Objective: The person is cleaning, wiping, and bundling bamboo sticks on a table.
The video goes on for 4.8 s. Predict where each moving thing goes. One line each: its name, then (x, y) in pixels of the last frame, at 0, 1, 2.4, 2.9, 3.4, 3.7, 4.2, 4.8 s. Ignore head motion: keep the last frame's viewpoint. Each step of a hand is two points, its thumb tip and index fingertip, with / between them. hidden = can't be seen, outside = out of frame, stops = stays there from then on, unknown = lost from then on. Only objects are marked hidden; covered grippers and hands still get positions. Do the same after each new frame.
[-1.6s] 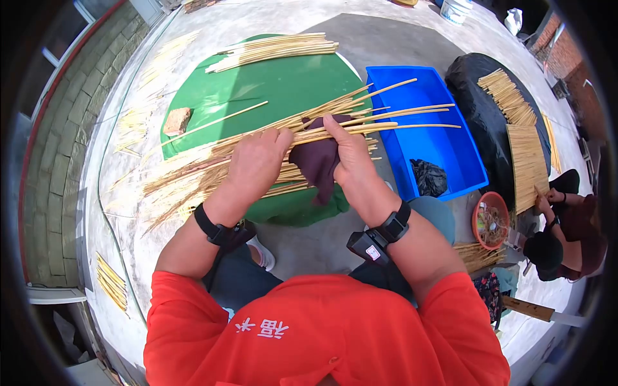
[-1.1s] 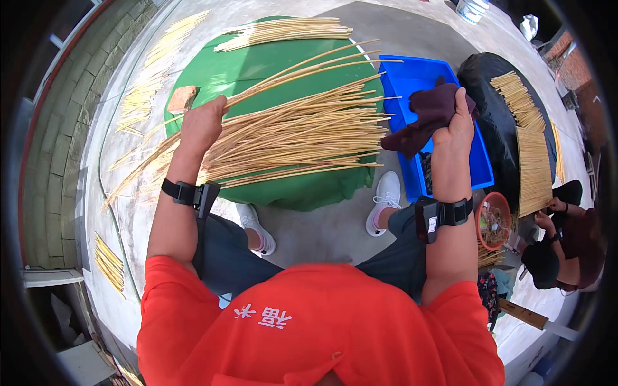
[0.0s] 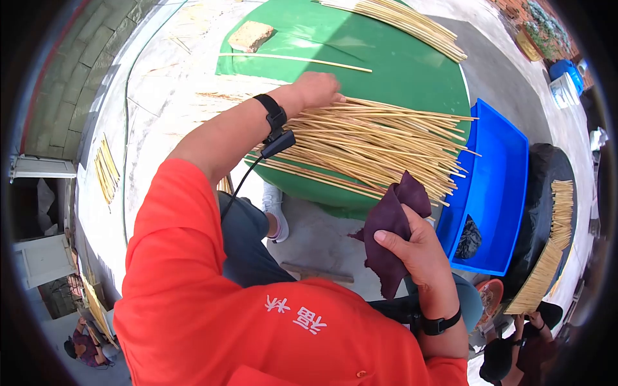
dark purple cloth: (394, 227) (387, 213) (532, 268) (497, 259) (468, 226) stops
large pile of bamboo sticks: (352, 143) (352, 143) (352, 143) (352, 143) (355, 141) (346, 134) (345, 115) (347, 85)
single bamboo stick: (290, 58) (333, 49) hidden hidden hidden hidden hidden hidden
left hand: (337, 98)/(331, 90) (308, 41)/(312, 39) (363, 131)/(368, 122) (281, 122)/(296, 96) (288, 176)/(305, 132) (292, 162)/(309, 123) (301, 123)/(318, 86) (311, 93)/(317, 57)
right hand: (378, 234)/(378, 209) (373, 225)/(374, 207) (561, 270)/(561, 257) (491, 253)/(493, 246) (449, 199)/(464, 170) (395, 192)/(387, 145) (384, 148)/(379, 110) (392, 96)/(389, 69)

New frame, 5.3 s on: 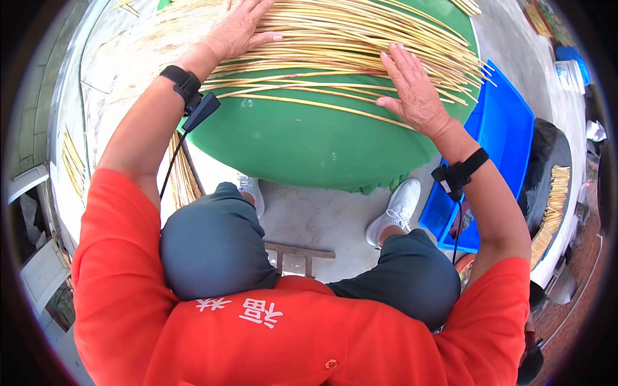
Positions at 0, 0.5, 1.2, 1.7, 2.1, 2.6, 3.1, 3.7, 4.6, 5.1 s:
large pile of bamboo sticks: (323, 37) (292, 41) stops
bundle of long bamboo sticks: hidden hidden hidden hidden hidden (293, 98) (282, 99) (289, 109) (140, 127) (163, 120)
left hand: (279, 40)/outside (255, 107)/(273, 85) (227, 99)/(229, 80) (257, 123)/(268, 99) (263, 120)/(269, 89) (259, 122)/(264, 100) (218, 98)/(219, 73) (225, 192)/(287, 133) (31, 149)/(46, 117) (58, 114)/(91, 84)
right hand: (379, 98)/(385, 52) (372, 147)/(364, 124) (381, 137)/(375, 128) (367, 136)/(368, 106) (373, 96)/(371, 75) (383, 105)/(384, 96) (383, 115)/(384, 106) (430, 108)/(440, 102) (377, 119)/(383, 112) (351, 108)/(352, 84)

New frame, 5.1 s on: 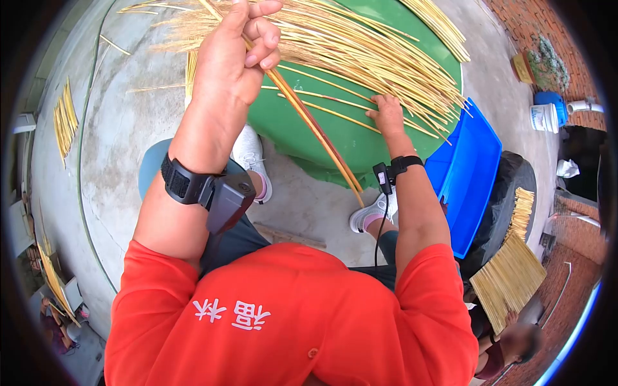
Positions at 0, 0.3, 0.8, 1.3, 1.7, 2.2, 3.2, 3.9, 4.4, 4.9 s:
bundle of long bamboo sticks: (266, 66) (266, 60) (308, 69) (294, 52) (284, 49) (267, 59) (272, 66) (271, 62) (287, 45) (238, 22)
left hand: outside/(276, 3) (254, 8)/(277, 12) (311, 28)/(326, 29) outside (321, 6)/(322, 16) (264, 0)/(284, 7) (265, 0)/(284, 8) (266, 2)/(283, 6) outside outside
right hand: (369, 112)/(373, 95) (368, 103)/(374, 101) (425, 76)/(412, 86) (312, 122)/(328, 86) (294, 110)/(299, 107) (364, 99)/(377, 80) (374, 115)/(376, 108) (369, 94)/(369, 98) (337, 78)/(324, 89) (448, 137)/(429, 131)

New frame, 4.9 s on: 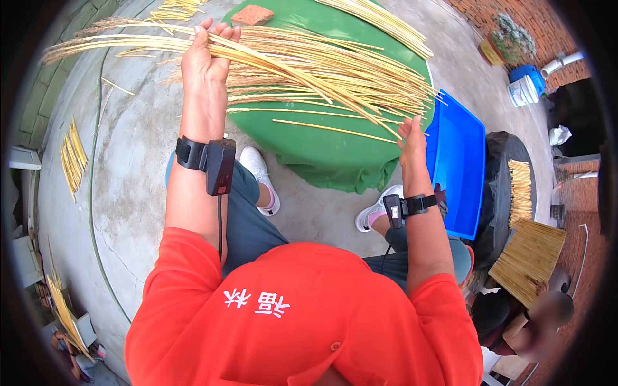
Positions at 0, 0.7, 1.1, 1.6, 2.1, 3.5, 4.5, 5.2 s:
bundle of long bamboo sticks: (237, 53) (244, 56) (245, 56) (252, 58) (270, 72) (255, 72) (260, 76) (262, 66)
left hand: (195, 26)/(210, 21) (221, 24)/(232, 23) (225, 22)/(236, 23) (234, 20)/(246, 19) (269, 29)/(278, 27) (248, 20)/(258, 28) (247, 27)/(261, 32) (253, 24)/(265, 26)
right hand: (417, 114)/(403, 116) (339, 111)/(347, 110) (322, 117)/(329, 114) (334, 103)/(335, 105) (308, 100)/(309, 106) (355, 107)/(356, 103) (350, 110)/(352, 105) (368, 77)/(369, 77)

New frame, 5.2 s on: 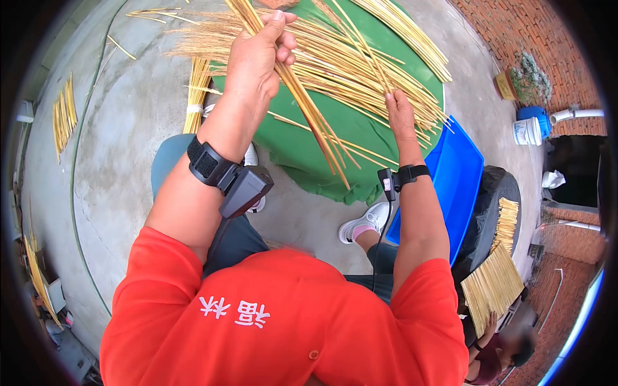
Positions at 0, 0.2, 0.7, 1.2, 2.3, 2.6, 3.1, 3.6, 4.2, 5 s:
bundle of long bamboo sticks: (278, 63) (274, 51) (274, 45) (271, 49) (220, 33) (213, 27) (227, 23) (236, 22) (276, 52) (314, 91)
single tasseled bamboo stick: (290, 122) (290, 122) (290, 122) (290, 122) (285, 128) (300, 123) (311, 96) hidden hidden hidden
single brownish bamboo stick: hidden hidden hidden (375, 128) (375, 128) (375, 128) (375, 128) (313, 119) (342, 132) (342, 132)
left hand: (280, 11)/(294, 15) (280, 16)/(292, 17) outside (234, 0)/outside (171, 4)/outside (153, 6)/outside outside outside (263, 13)/(271, 14) (331, 47)/(337, 41)
right hand: (386, 92)/(387, 93) (388, 73)/(386, 74) (373, 89)/(358, 90) (443, 151)/(419, 142) (342, 170)/(346, 162) (354, 151)/(357, 147) (364, 123)/(368, 121) (358, 131)/(359, 127) (339, 130)/(360, 97) (317, 151)/(306, 139)

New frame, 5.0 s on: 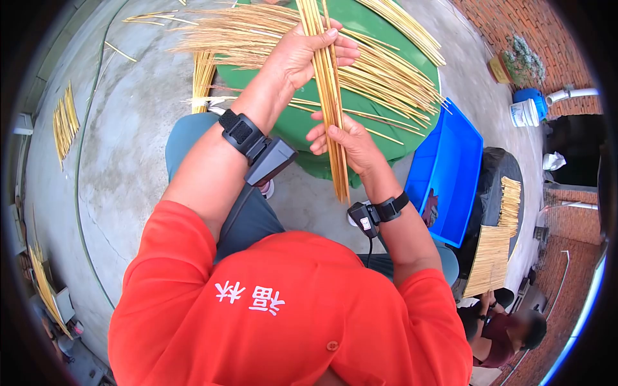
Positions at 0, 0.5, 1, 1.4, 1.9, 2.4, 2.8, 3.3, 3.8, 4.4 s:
bundle of long bamboo sticks: (323, 68) (322, 70) (324, 69) (323, 60) (333, 66) (325, 76) (325, 89) (320, 70) (319, 58) (315, 60)
left hand: (336, 29)/(340, 24) (338, 34)/(349, 28) (341, 44)/(345, 34) (339, 44)/(340, 35) (345, 42)/(351, 32) (336, 46)/(334, 41) (332, 48)/(334, 47) (332, 42)/(332, 36) (333, 47)/(333, 40) (326, 38)/(328, 37)
right hand: (329, 120)/(316, 113) (327, 123)/(307, 125) (336, 113)/(312, 134) (325, 117)/(325, 113) (338, 113)/(324, 120) (342, 112)/(318, 115) (330, 122)/(315, 121) (327, 144)/(319, 142) (331, 143)/(318, 146) (330, 142)/(315, 146)

